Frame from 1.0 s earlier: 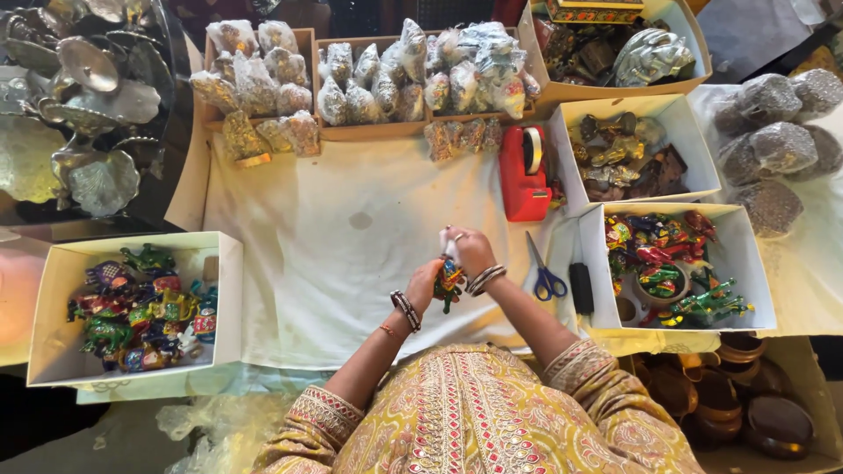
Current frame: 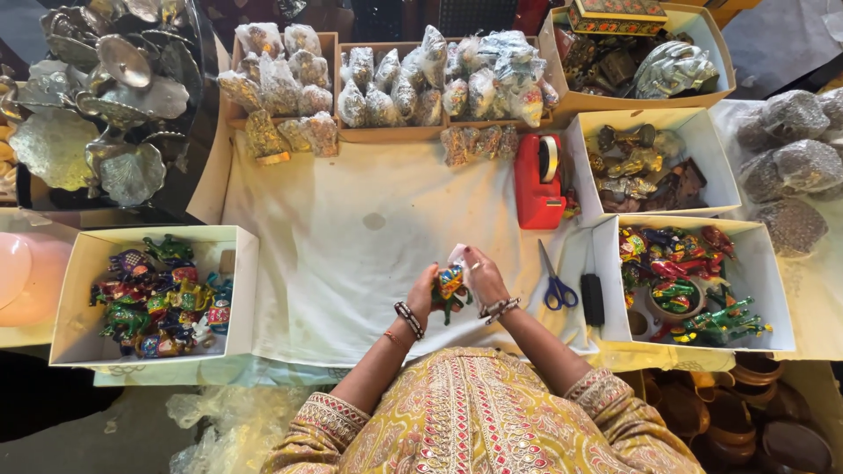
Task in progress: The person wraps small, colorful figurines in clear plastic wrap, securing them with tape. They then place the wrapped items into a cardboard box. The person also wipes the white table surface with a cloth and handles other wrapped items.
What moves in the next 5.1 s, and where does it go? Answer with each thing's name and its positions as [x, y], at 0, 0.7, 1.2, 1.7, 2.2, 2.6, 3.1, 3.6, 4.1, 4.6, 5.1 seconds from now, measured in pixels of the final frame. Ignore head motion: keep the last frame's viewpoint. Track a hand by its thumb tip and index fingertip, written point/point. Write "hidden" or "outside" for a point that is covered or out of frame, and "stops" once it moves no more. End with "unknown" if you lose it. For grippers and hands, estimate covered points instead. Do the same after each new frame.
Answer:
green painted camel figurine: [450, 284] [474, 295] [435, 255] [451, 273] [448, 276] [463, 285] [462, 279] [461, 273] [458, 278] [441, 267] [441, 264]
small white cloth: [460, 258] [487, 294] [492, 258] [464, 241] [459, 243] [470, 243] [435, 259] [478, 237] [472, 251] [463, 266] [478, 248]
left hand: [435, 265]/[457, 274] [480, 315]/[474, 260] [449, 266]/[443, 255] [453, 268]/[454, 259] [465, 291]/[455, 266] [470, 304]/[465, 266] [445, 259]/[457, 257] [446, 263]/[461, 259] [462, 275]/[465, 271] [432, 253]/[440, 251] [431, 254]/[440, 248]
right hand: [467, 250]/[456, 263] [476, 264]/[464, 270] [497, 240]/[487, 243] [466, 242]/[463, 240] [468, 240]/[468, 230] [476, 228]/[467, 245] [440, 265]/[438, 246] [485, 222]/[473, 227] [478, 226]/[468, 246] [460, 257]/[458, 255] [477, 235]/[474, 237]

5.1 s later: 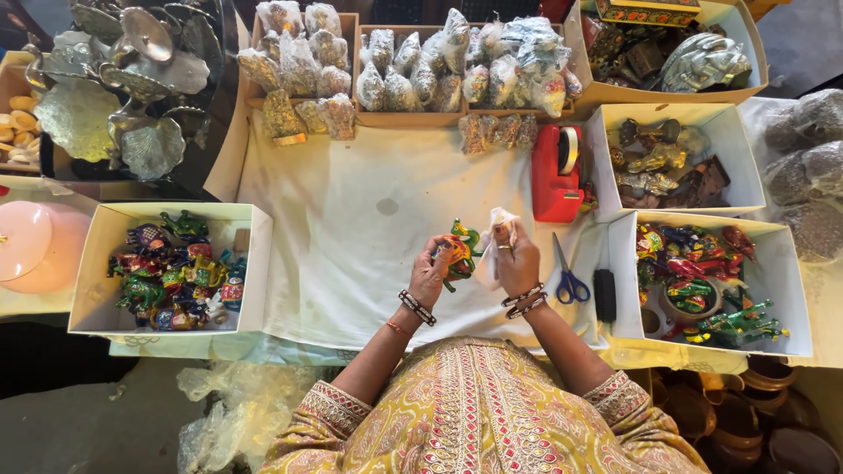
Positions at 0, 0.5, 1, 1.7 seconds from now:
green painted camel figurine: [457, 255] [465, 277] [447, 246] [462, 254]
small white cloth: [495, 241] [457, 229] [463, 251] [486, 255]
right hand: [495, 228]/[491, 230] [466, 225]/[468, 228] [470, 259]/[474, 236] [480, 268]/[472, 259]

